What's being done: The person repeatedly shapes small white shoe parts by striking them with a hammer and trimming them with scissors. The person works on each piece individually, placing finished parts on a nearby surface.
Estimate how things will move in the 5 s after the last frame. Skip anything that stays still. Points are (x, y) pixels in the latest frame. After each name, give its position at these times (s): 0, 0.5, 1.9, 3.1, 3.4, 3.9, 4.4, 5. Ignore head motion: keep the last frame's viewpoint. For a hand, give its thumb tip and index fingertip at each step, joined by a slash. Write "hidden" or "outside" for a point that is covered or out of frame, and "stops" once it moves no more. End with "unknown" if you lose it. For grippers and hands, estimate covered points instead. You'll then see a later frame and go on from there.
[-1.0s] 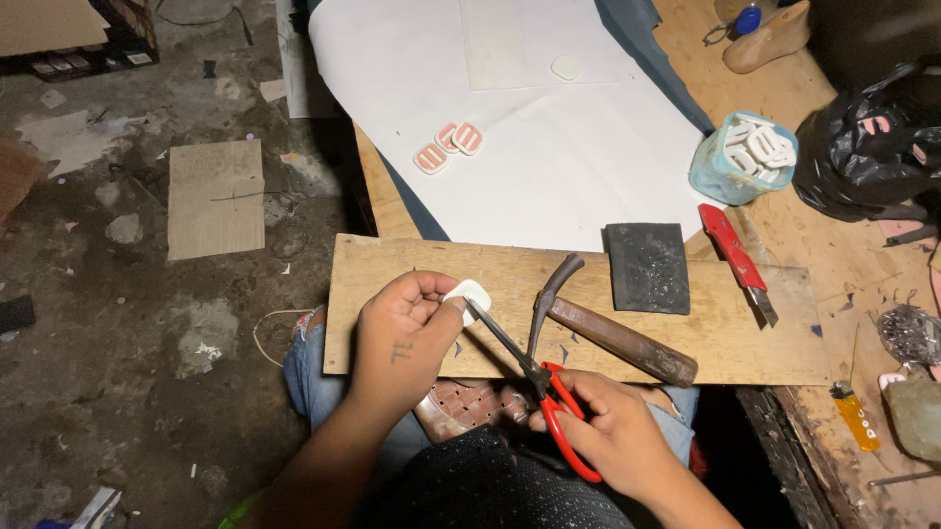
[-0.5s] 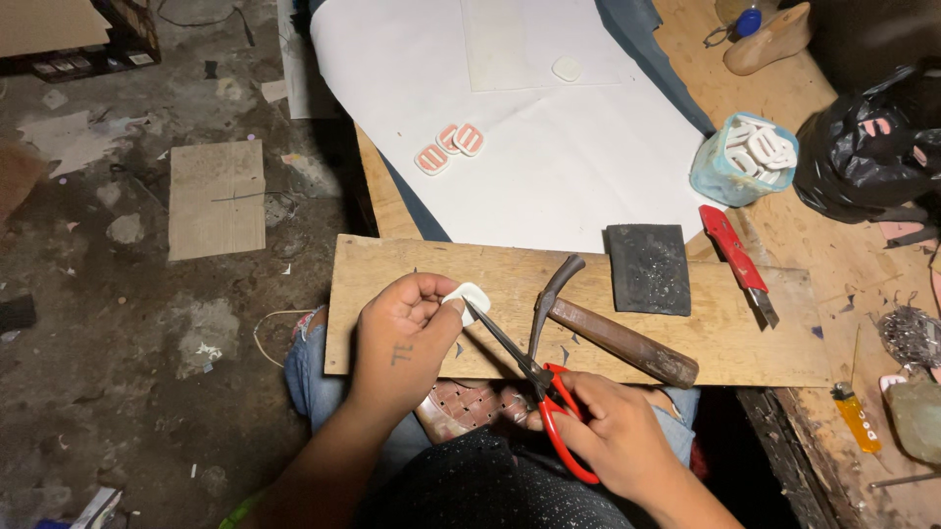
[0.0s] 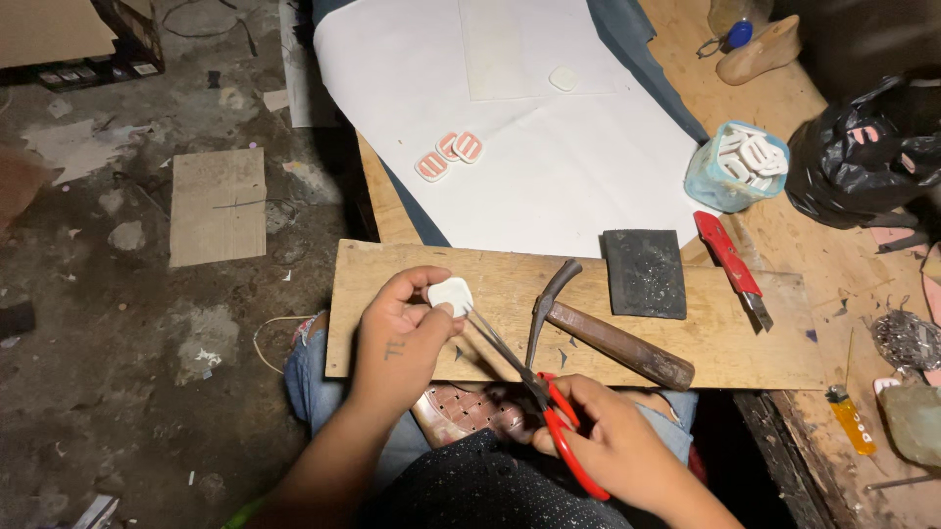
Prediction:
small white shoe part: (450, 295) (477, 301) (476, 300) (468, 303) (468, 303) (462, 297) (473, 301) (473, 306)
left hand: (449, 305)/(445, 274) (455, 300)/(463, 296) (458, 307)/(464, 292) (458, 310)/(470, 296) (457, 310)/(469, 297) (451, 304)/(458, 280) (446, 290)/(466, 297) (451, 292)/(469, 311)
right hand: (543, 438)/(550, 408) (553, 419)/(531, 415) (551, 425)/(541, 419) (543, 423)/(547, 393) (548, 419)/(540, 399) (534, 439)/(533, 415) (562, 418)/(526, 423) (550, 424)/(546, 419)

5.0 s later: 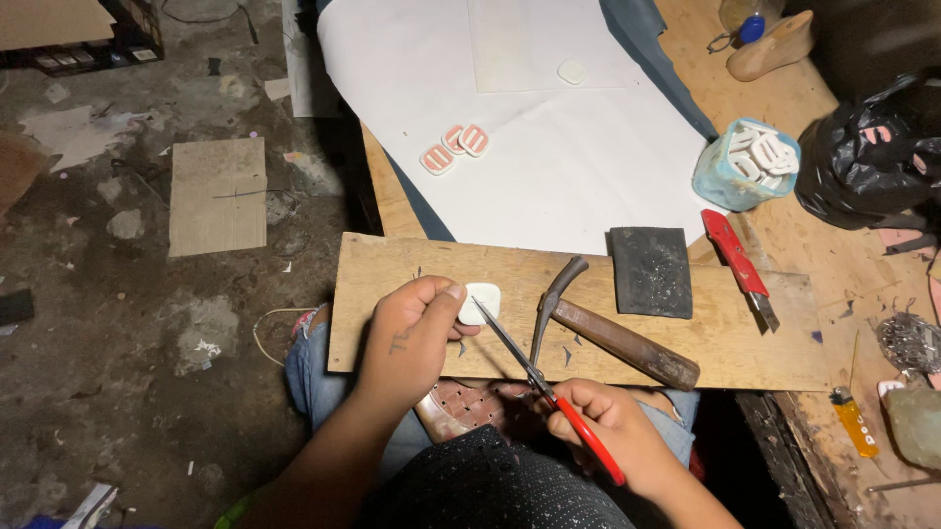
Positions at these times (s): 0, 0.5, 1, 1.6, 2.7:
small white shoe part: (479, 303) (471, 301) (490, 330) (507, 320) (527, 366)
red-handled scissors: (544, 386) (625, 323) (678, 262) (692, 277) (692, 277)
wooden-handled hammer: (604, 335) (604, 335) (604, 335) (598, 337) (592, 431)
left hand: (458, 288)/(475, 308) (459, 303)/(466, 285) (481, 330)/(485, 313) (492, 333)/(492, 304) (503, 362)/(513, 350)
right hand: (554, 423)/(550, 417) (633, 365)/(661, 342) (681, 297)/(711, 292) (601, 356)/(614, 322) (569, 429)/(569, 393)

